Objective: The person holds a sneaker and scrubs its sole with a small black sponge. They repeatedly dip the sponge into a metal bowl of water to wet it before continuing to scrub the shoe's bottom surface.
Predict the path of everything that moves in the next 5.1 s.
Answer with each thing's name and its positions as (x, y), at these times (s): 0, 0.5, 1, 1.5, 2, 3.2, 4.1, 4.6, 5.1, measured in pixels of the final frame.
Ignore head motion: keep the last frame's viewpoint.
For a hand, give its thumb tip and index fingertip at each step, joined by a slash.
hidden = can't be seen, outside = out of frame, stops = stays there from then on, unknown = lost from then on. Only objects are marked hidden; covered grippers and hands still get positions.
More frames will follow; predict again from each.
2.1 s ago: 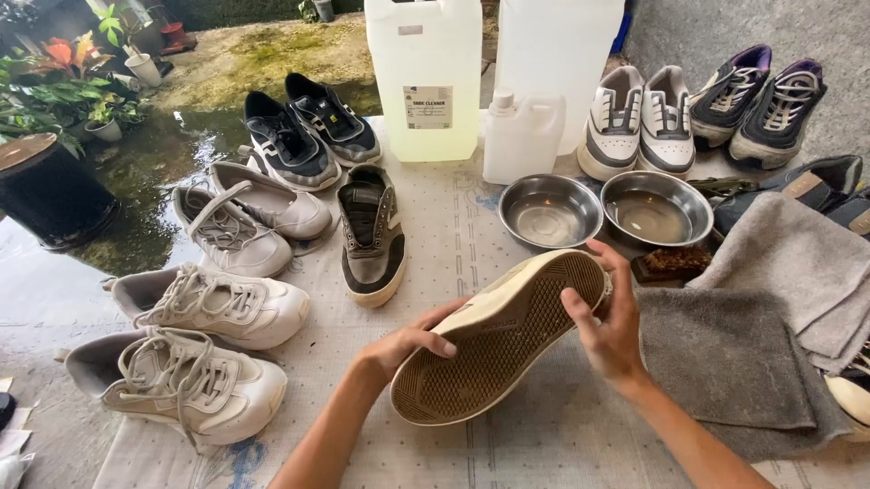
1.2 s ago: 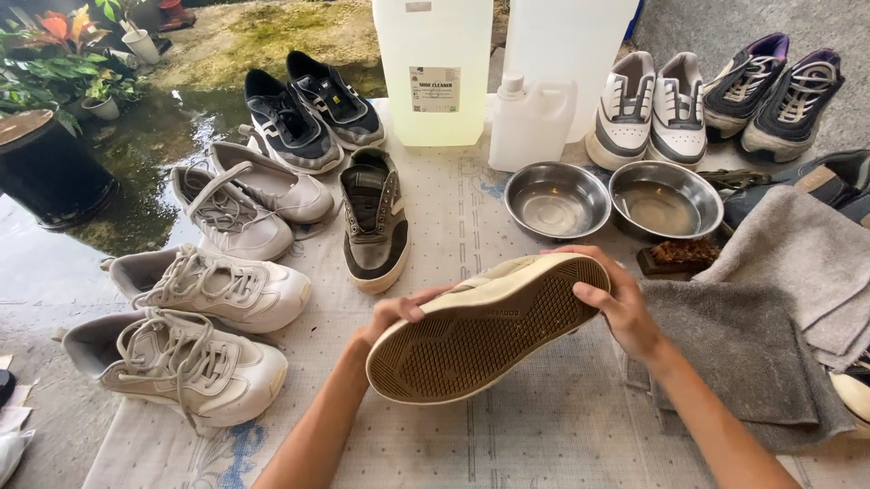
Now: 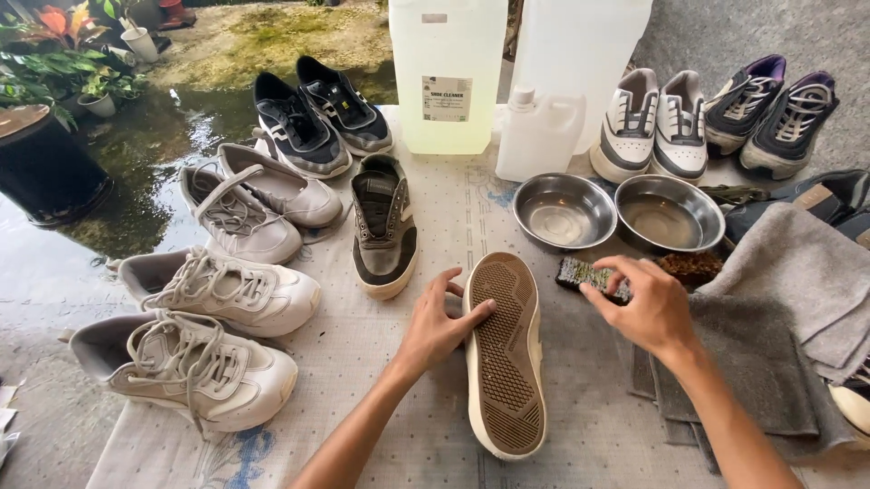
sneaker with brown tread and cream sole edge: (504, 355) (504, 354) (508, 355) (507, 354) (507, 354) (507, 349) (505, 349) (518, 356) (526, 367)
small black scrub brush with white and green bristles: (591, 280) (594, 281) (622, 265) (634, 263) (648, 241) (656, 206) (682, 175) stops
left hand: (498, 311)/(462, 276) (492, 349)/(474, 270) (494, 366)/(477, 268) (491, 368)/(478, 265) (489, 367)/(479, 265) (485, 355)/(471, 262) (485, 345)/(469, 269) (495, 364)/(488, 280) (503, 376)/(490, 284)
right hand: (584, 288)/(595, 273) (593, 304)/(606, 273) (615, 289)/(626, 254) (628, 280)/(633, 248) (678, 234)/(639, 221) (653, 225)/(659, 198) (675, 190)/(696, 159) (676, 191)/(694, 154) (675, 187)/(687, 155)

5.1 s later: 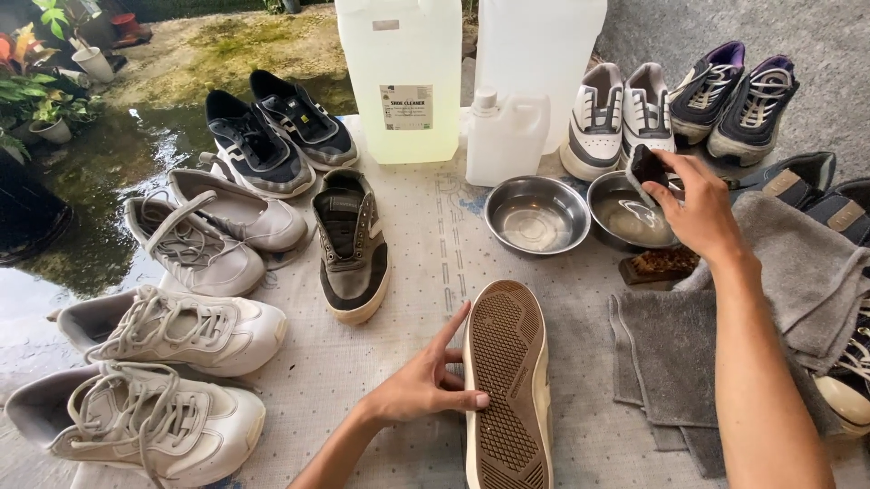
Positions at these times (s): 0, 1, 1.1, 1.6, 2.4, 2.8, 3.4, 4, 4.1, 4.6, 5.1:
small black scrub brush with white and green bristles: (648, 174) (647, 175) (646, 176) (645, 179) (669, 174) (676, 164) (651, 181) (696, 135) (665, 161) (677, 150) (669, 164)
right hand: (645, 186)/(654, 152) (640, 187)/(652, 148) (641, 187)/(653, 148) (641, 185)/(655, 150) (671, 161)/(666, 151) (655, 173)/(678, 146) (641, 195)/(652, 162) (685, 140)/(719, 105) (656, 172)/(674, 136) (665, 155)/(691, 119) (659, 168)/(680, 127)

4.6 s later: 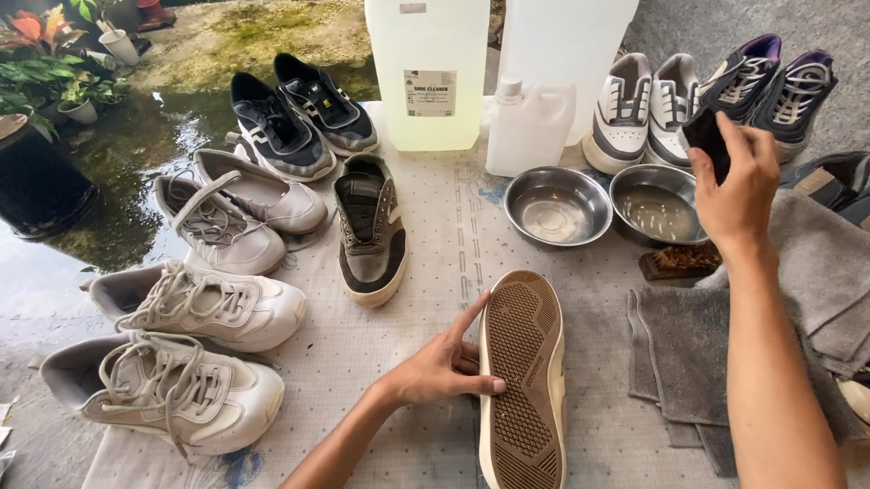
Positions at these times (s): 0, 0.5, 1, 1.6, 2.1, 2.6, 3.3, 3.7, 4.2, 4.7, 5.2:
small black scrub brush with white and green bristles: (707, 143) (697, 158) (691, 161) (683, 172) (696, 161) (700, 159) (685, 178) (689, 174) (687, 170) (691, 156) (674, 174)
right hand: (693, 148)/(723, 111) (687, 161)/(711, 120) (684, 168)/(692, 131) (678, 179)/(674, 148) (691, 174)/(693, 137) (691, 162)/(708, 128) (675, 188)/(678, 161) (678, 186)/(686, 155) (680, 181)/(682, 149) (678, 166)/(694, 128) (663, 185)/(666, 153)

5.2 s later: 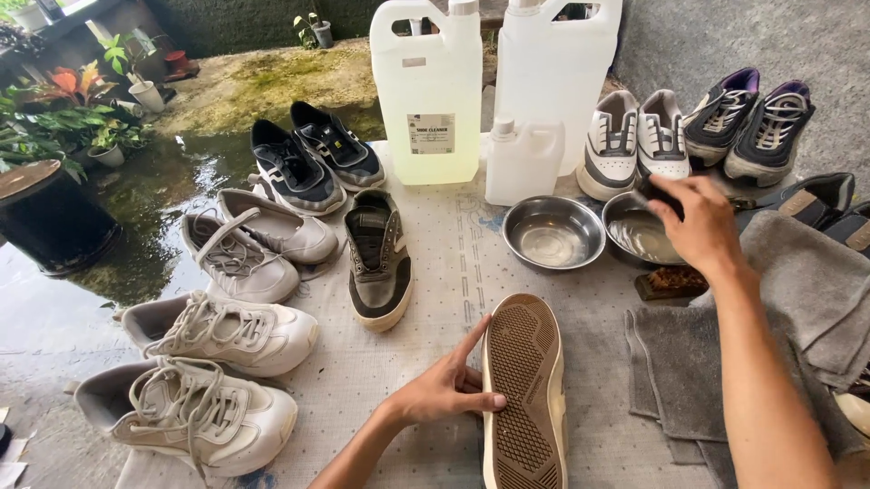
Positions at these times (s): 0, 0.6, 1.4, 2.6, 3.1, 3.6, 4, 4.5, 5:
small black scrub brush with white and green bristles: (662, 198) (672, 184) (678, 173) (668, 204) (684, 184) (692, 183) (664, 203) (664, 176) (580, 258)
right hand: (652, 209)/(653, 179) (663, 188)/(678, 160) (667, 178)/(684, 148) (662, 212)/(688, 170) (672, 185)/(682, 157) (677, 192)/(689, 153) (657, 214)/(651, 182) (655, 182)/(657, 151) (579, 240)/(567, 220)

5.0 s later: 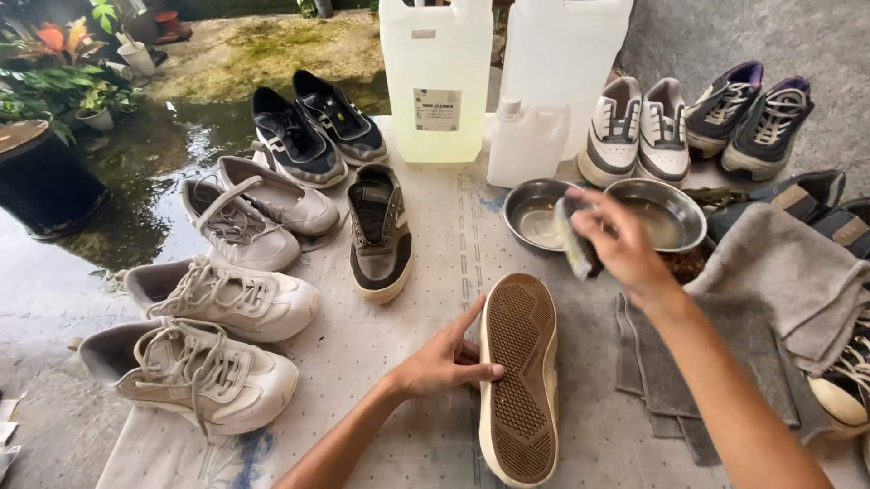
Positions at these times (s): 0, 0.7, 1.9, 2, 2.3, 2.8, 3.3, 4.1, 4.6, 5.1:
sneaker with brown tread and cream sole edge: (519, 378) (520, 377) (521, 381) (522, 382) (519, 375) (522, 381) (516, 380) (504, 398) stops
small black scrub brush with white and green bristles: (578, 238) (513, 289) (517, 296) (516, 286) (511, 287) (503, 303) (507, 289) (499, 327) (527, 302) (504, 315)
left hand: (501, 375)/(487, 287) (504, 376)/(484, 290) (504, 372)/(483, 296) (503, 373)/(483, 297) (501, 372)/(482, 297) (508, 371)/(491, 342) (496, 376)/(485, 307) (492, 400)/(489, 335) (489, 403)/(484, 326) (490, 403)/(478, 328)
right hand: (578, 219)/(567, 200) (496, 273)/(506, 265) (505, 314)/(495, 268) (503, 306)/(497, 264) (497, 305)/(494, 266) (491, 321)/(478, 287) (490, 304)/(492, 266) (486, 350)/(478, 308) (509, 310)/(520, 280) (486, 330)/(487, 294)

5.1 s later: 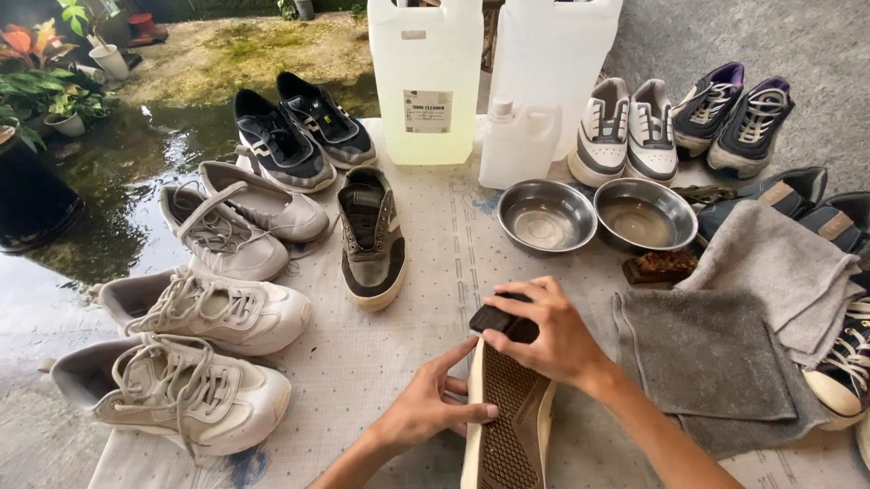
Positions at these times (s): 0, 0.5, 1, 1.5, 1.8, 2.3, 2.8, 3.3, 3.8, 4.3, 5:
small black scrub brush with white and green bristles: (504, 322) (525, 303) (504, 337) (529, 303) (531, 301) (513, 327) (536, 299) (520, 321) (543, 295) (524, 307) (537, 297)
right hand: (487, 338)/(486, 300) (509, 316)/(514, 285) (492, 362)/(483, 316) (513, 315)/(519, 286) (514, 314)/(519, 281) (497, 348)/(493, 303) (516, 311)/(526, 280) (502, 338)/(507, 296) (521, 309)/(535, 279) (499, 323)/(515, 288) (514, 309)/(527, 283)

